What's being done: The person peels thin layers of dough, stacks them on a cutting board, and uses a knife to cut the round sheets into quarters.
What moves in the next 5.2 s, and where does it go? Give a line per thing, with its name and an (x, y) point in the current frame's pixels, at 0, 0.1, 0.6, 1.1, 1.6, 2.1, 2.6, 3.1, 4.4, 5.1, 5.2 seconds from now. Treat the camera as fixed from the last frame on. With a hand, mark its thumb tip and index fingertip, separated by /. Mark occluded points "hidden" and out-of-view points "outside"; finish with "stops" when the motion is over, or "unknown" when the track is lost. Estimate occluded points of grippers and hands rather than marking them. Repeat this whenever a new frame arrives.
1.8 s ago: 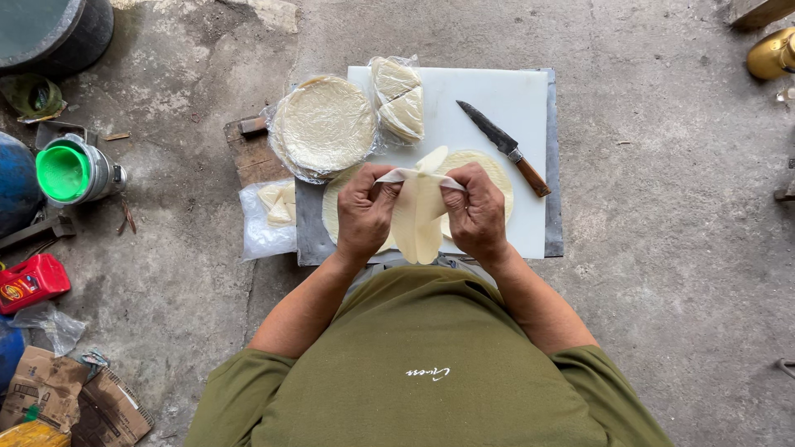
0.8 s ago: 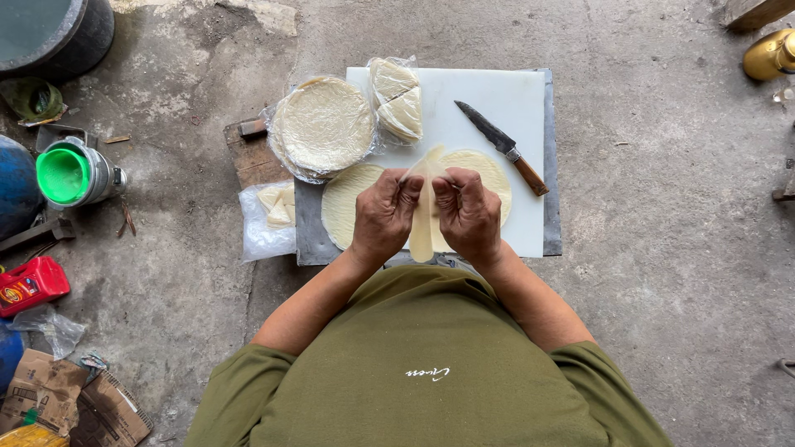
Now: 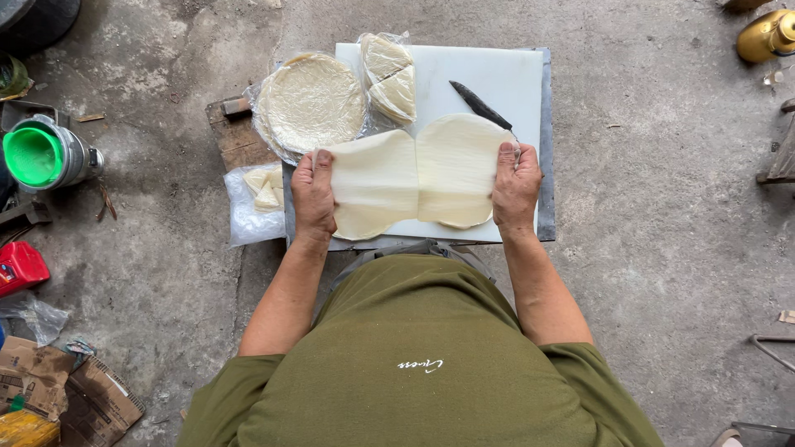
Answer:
thin round dough sheet: (462, 169) (462, 174) (461, 149) (454, 155) (456, 153) (466, 94) (466, 94) hidden hidden hidden hidden
thin round dough sheet: (370, 184) (363, 177) (323, 180) (309, 178) (322, 187) (368, 191) (445, 185) (453, 172) stops
left hand: (323, 152)/(333, 154) (307, 151)/(317, 158) (293, 164)/(303, 169) (296, 163)/(305, 170) (318, 171)/(324, 178) (372, 181)/(377, 187) (418, 162)/(419, 167) (418, 178)/(408, 157) (376, 185)/(355, 164) (336, 177)/(323, 165) (340, 175)/(326, 160)
right hand: (508, 144)/(500, 152) (518, 147)/(512, 150) (444, 179)/(456, 166) (443, 199)/(450, 198) (469, 146)/(471, 145) (449, 144)/(460, 125) (475, 168)/(475, 163) (491, 165)/(500, 144) (441, 201)/(444, 169) (385, 190)/(389, 174) (385, 190)/(389, 166)

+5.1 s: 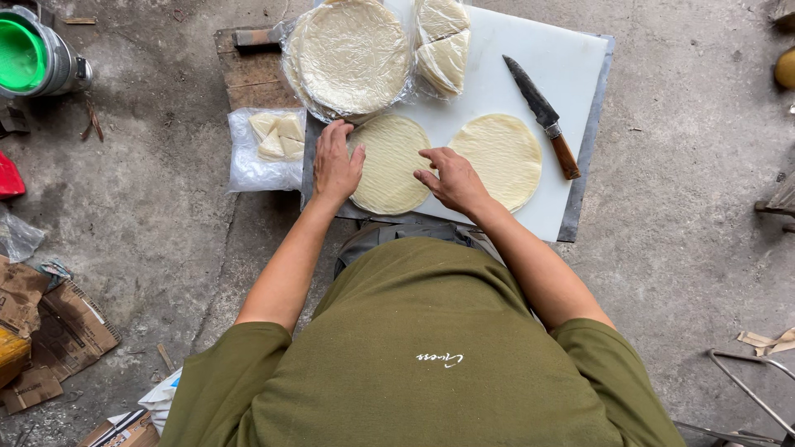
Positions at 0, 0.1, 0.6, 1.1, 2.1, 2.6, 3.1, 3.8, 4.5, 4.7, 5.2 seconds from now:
thin round dough sheet: (389, 165) (389, 165) (387, 171) (394, 156) (411, 176) (407, 188) (417, 186) (409, 176) (422, 177) (421, 187) (419, 189)
left hand: (363, 147)/(350, 131) (366, 144)/(353, 125) (364, 151)/(355, 142) (404, 195)/(389, 167) (398, 183)/(400, 174) (404, 184)/(402, 179) (405, 180)/(408, 177) (415, 179)/(404, 179) (391, 159)/(390, 164) (417, 183)/(414, 174) (410, 168)/(402, 159)
right hand: (417, 173)/(423, 154) (415, 171)/(423, 145) (416, 161)/(428, 133) (406, 162)/(400, 161) (412, 182)/(416, 178) (414, 186)/(416, 182) (424, 171)/(427, 168) (420, 175)/(429, 153) (434, 165)/(434, 159) (419, 177)/(431, 146) (426, 175)/(433, 171)

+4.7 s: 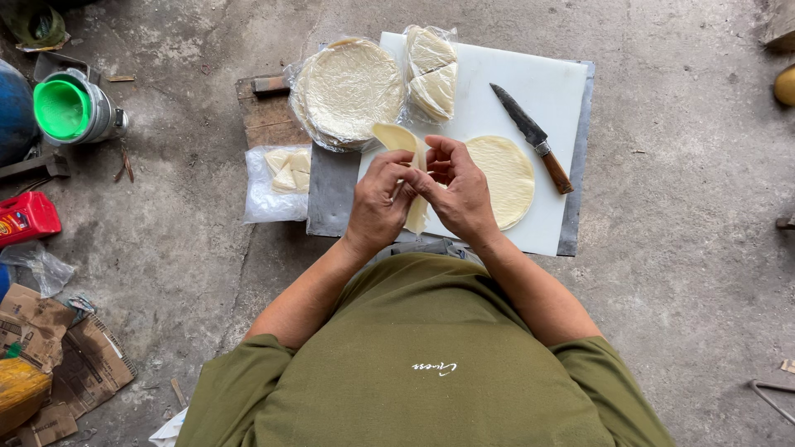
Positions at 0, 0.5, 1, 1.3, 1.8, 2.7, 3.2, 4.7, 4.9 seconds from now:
thin round dough sheet: (416, 174) (416, 176) (453, 168) (470, 165) (496, 183) (499, 184) (495, 181) stops
thin round dough sheet: hidden hidden (408, 174) (383, 162) (356, 166) (330, 180) (355, 189) (433, 181) (442, 184)
left hand: (416, 178)/(414, 172) (409, 167)/(403, 162) (394, 164)/(395, 167) (336, 153)/(343, 158) (284, 146)/(290, 151) (300, 165)/(304, 172) (326, 171)/(328, 176) (430, 187)/(432, 154) (438, 197)/(436, 158)
right hand: (418, 173)/(428, 148) (424, 173)/(431, 170) (450, 150)/(443, 150) (497, 143)/(489, 139) (559, 160)/(547, 160) (471, 216)/(471, 209) (465, 226)/(462, 212) (442, 190)/(431, 186) (445, 191)/(437, 189)

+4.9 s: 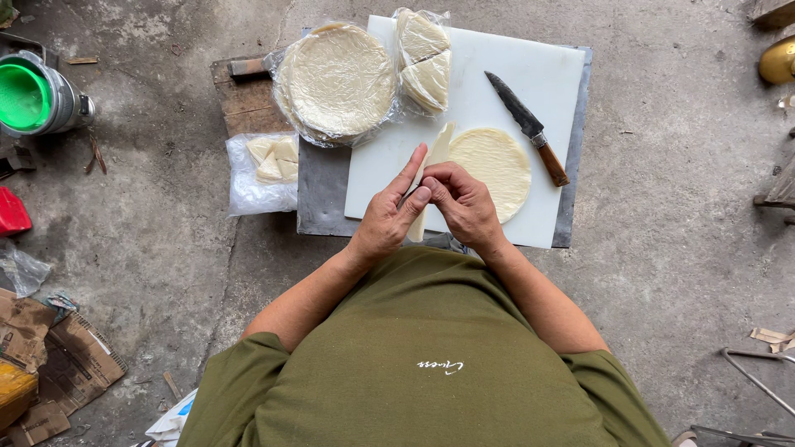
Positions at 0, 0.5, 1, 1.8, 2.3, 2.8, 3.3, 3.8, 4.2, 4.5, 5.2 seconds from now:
thin round dough sheet: (429, 176) (433, 174) (428, 179) (416, 205) (419, 183) (416, 180) (403, 131) (407, 127) (410, 104) (414, 82) (435, 140)
thin round dough sheet: (425, 178) (429, 175) (424, 180) (411, 206) (414, 183) (411, 182) (399, 133) (403, 130) (406, 107) (410, 84) (424, 150)
left hand: (425, 191)/(421, 149) (423, 193)/(425, 151) (418, 191)/(419, 177) (411, 186)/(407, 191) (408, 171)/(411, 171) (404, 171)/(409, 169) (410, 163)/(398, 144) (400, 121)/(404, 118) (388, 105)/(385, 107) (406, 105)/(395, 104) (413, 109)/(411, 115)
right hand: (431, 184)/(423, 181) (431, 182)/(425, 185) (423, 187)/(423, 189) (421, 200)/(425, 200) (421, 207)/(422, 204) (418, 194)/(419, 191) (416, 153)/(415, 148) (414, 122)/(411, 120) (396, 107)/(400, 86) (407, 90)/(402, 82) (432, 105)/(424, 96)

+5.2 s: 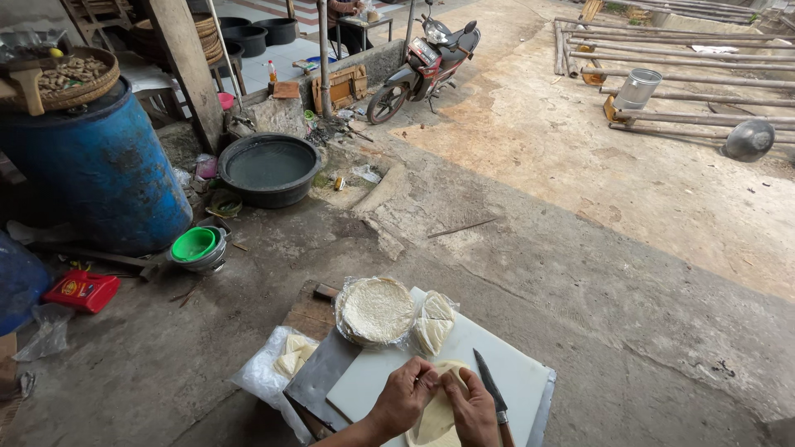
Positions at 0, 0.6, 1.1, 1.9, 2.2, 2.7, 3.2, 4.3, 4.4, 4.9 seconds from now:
thin round dough sheet: (441, 404) (435, 374) (398, 355) (379, 383) (403, 375) (445, 392) (453, 411) (462, 400) (461, 400) (477, 407)
thin round dough sheet: (430, 407) (410, 370) (408, 361) (388, 394) (389, 382) (386, 384) (376, 399) (355, 364) (358, 363) (450, 406)
left hand: (433, 369)/(430, 374) (408, 330)/(417, 341) (415, 359)/(419, 359) (404, 363)/(402, 360) (386, 346)/(393, 345) (370, 359)/(373, 357) (357, 367)/(358, 365) (356, 341)/(356, 342) (359, 339)/(360, 340) (459, 409)/(460, 403)
right hand: (447, 378)/(445, 371) (451, 355)/(451, 358) (410, 363)/(416, 360) (402, 369)/(404, 370) (437, 368)/(437, 369) (478, 394)/(474, 398) (478, 407)/(479, 416) (475, 436)/(511, 424) (472, 439)/(508, 424) (499, 437)/outside

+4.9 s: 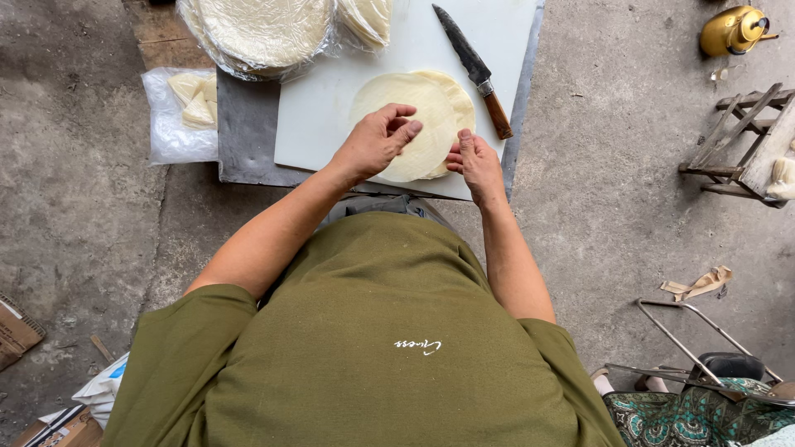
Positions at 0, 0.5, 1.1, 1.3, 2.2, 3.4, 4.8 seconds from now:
thin round dough sheet: (402, 127) (412, 129) (429, 123) (429, 119) (433, 121) (437, 120) (440, 119)
left hand: (415, 129)/(412, 115) (369, 117)/(364, 102) (388, 109)/(380, 101) (387, 117)/(379, 101) (404, 100)/(393, 78) (402, 122)/(382, 99) (421, 141)/(426, 103)
right hand: (461, 130)/(452, 139) (439, 138)/(448, 135) (472, 121)/(477, 121) (466, 133)/(480, 119) (457, 137)/(478, 133) (473, 112)/(491, 97) (485, 115)/(499, 86)

